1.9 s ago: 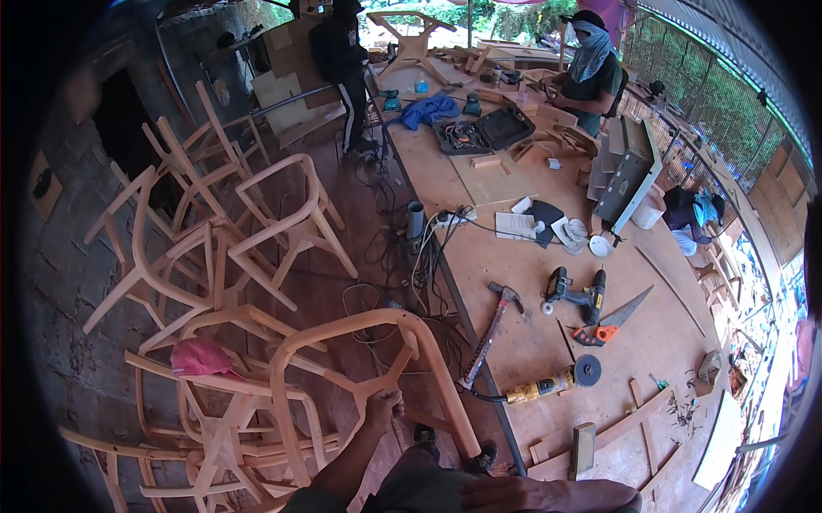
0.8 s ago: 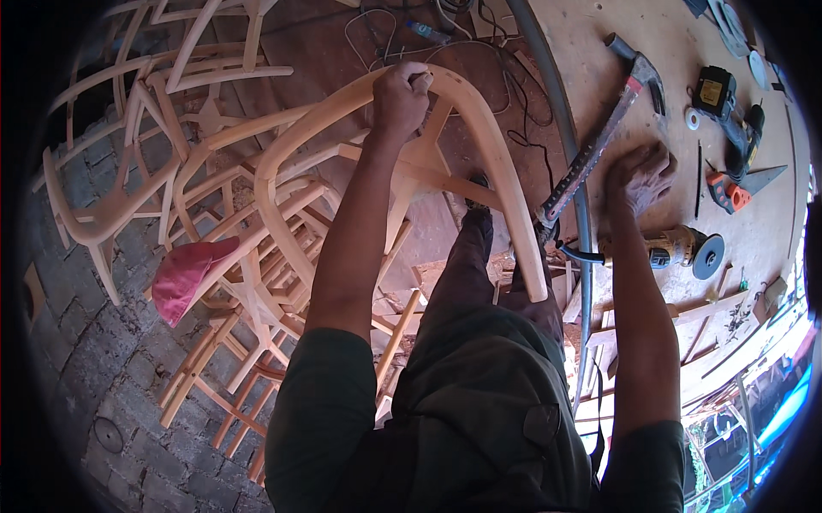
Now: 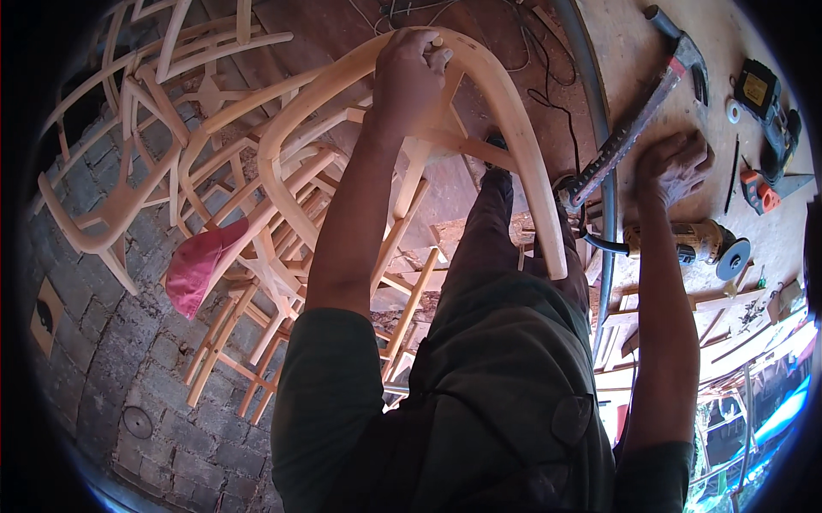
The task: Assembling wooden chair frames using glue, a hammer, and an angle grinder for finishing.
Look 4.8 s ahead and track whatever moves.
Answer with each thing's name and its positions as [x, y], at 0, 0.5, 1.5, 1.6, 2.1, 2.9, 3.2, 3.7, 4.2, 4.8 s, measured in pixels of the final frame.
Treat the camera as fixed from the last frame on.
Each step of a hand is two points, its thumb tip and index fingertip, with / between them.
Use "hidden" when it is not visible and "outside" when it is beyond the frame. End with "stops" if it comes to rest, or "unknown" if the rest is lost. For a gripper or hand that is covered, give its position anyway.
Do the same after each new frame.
left hand: [446, 51]/[437, 38] [446, 48]/[436, 37] [439, 42]/[433, 21] [439, 42]/[432, 21] [437, 38]/[438, 15] [436, 40]/[436, 12] [438, 40]/[428, 0] [442, 40]/[433, 25] [436, 41]/[433, 31] [442, 49]/[427, 22]

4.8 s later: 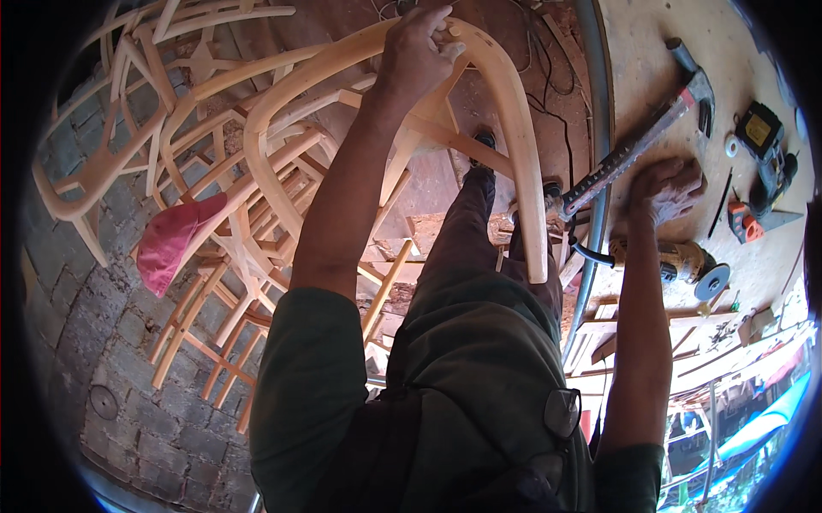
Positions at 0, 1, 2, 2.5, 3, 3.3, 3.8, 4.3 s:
left hand: [460, 42]/[451, 12] [463, 37]/[462, 27] [463, 238]/[455, 222] [441, 252]/[431, 242] [442, 242]/[432, 238] [452, 197]/[443, 192] [698, 43]/[680, 28] [608, 157]/[595, 117]
right hand: [676, 157]/[693, 159] [678, 161]/[696, 163] [679, 157]/[696, 158] [682, 145]/[696, 147] [675, 154]/[687, 155] [670, 155]/[684, 157] [659, 146]/[675, 147] [651, 138]/[667, 138]

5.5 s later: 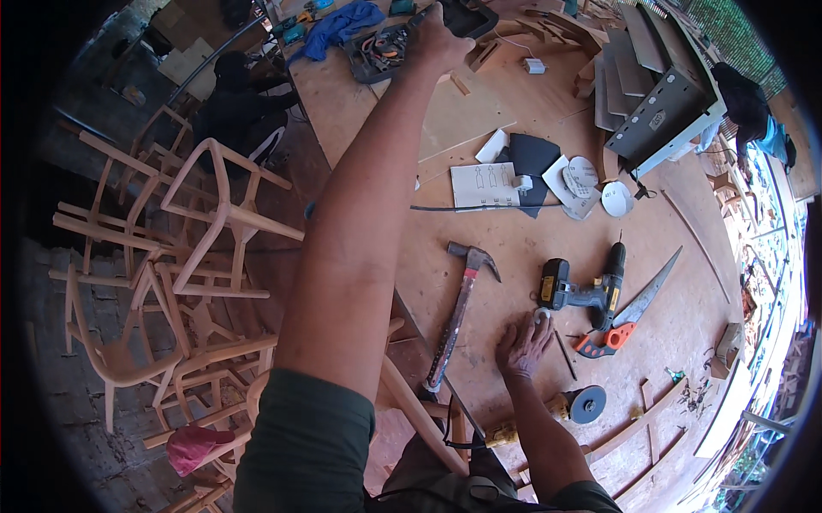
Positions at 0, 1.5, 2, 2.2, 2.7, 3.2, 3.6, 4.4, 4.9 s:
glue bottle with blue cap: hidden hidden hidden hidden hidden hidden hidden outside [587, 133]

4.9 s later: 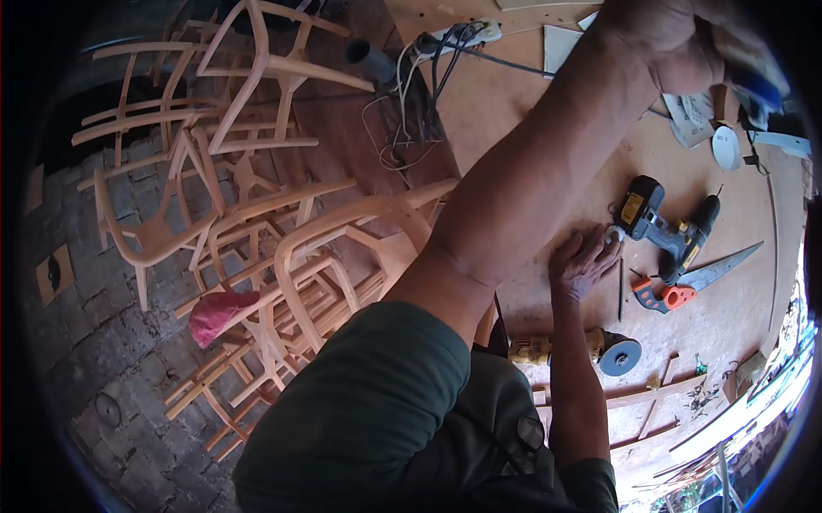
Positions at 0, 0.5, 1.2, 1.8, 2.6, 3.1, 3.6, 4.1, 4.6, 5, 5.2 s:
glue bottle with blue cap: [748, 62] [261, 262] [280, 295] [291, 295] [309, 218] [296, 216] [296, 196] [328, 194] [324, 195] [328, 190] [292, 224]
right hand: [578, 234]/[603, 224] [597, 223]/[613, 213] [406, 233]/[403, 218] [405, 201]/[403, 191] [551, 227]/[552, 221] [543, 227]/[544, 222] stops

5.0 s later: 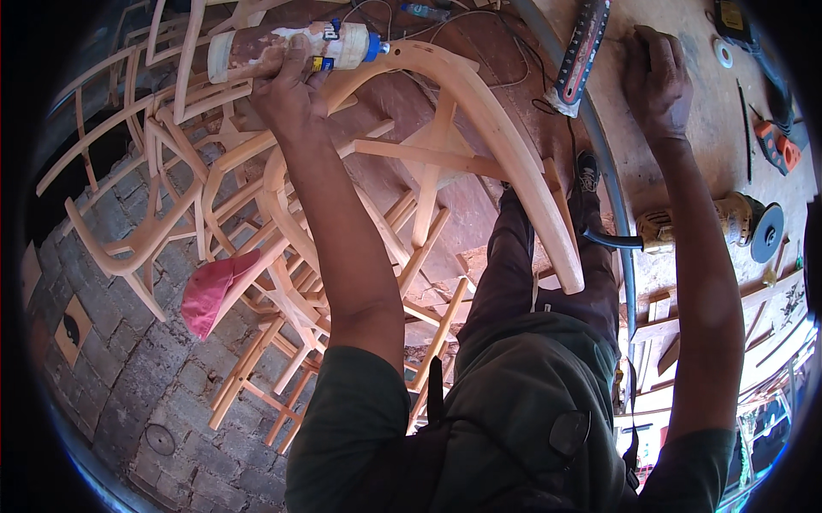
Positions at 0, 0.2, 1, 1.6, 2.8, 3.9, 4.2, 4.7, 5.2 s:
glue bottle with blue cap: [294, 50] [228, 90] [254, 56] [269, 52] [273, 63] [197, 84] [236, 59] [301, 48] [225, 79]
left hand: [298, 41]/[282, 39] [246, 77]/[229, 79] [263, 43]/[248, 42] [274, 44]/[259, 41] [291, 51]/[273, 51] [204, 67]/[186, 66] [262, 45]/[231, 62] [303, 41]/[289, 34] [187, 96]/[165, 89]

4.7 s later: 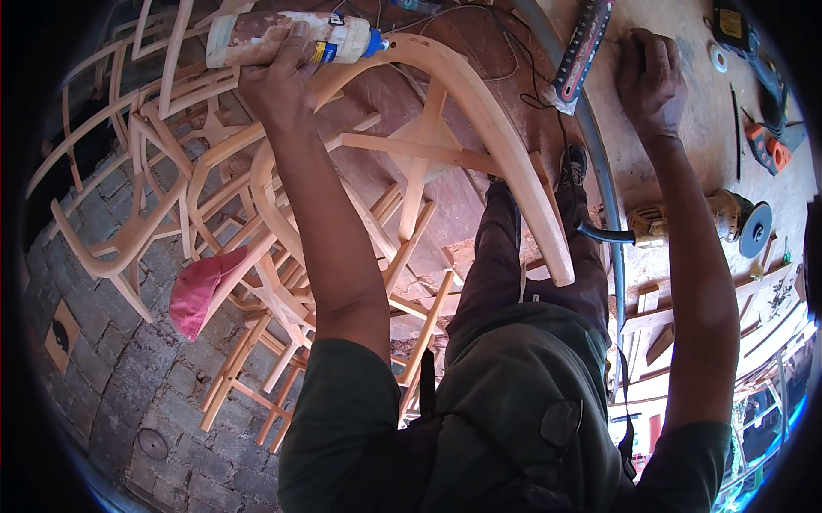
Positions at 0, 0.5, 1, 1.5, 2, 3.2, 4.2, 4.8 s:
glue bottle with blue cap: [293, 40] [216, 70] [214, 61] [265, 37] [298, 28] [309, 50] [340, 28] [302, 36]
left hand: [295, 32]/[281, 25] [176, 89]/[152, 81] [233, 47]/[216, 48] [277, 28]/[261, 24] [296, 22]/[286, 16] [306, 34]/[289, 31] [384, 20]/[359, 4] [314, 23]/[302, 16]

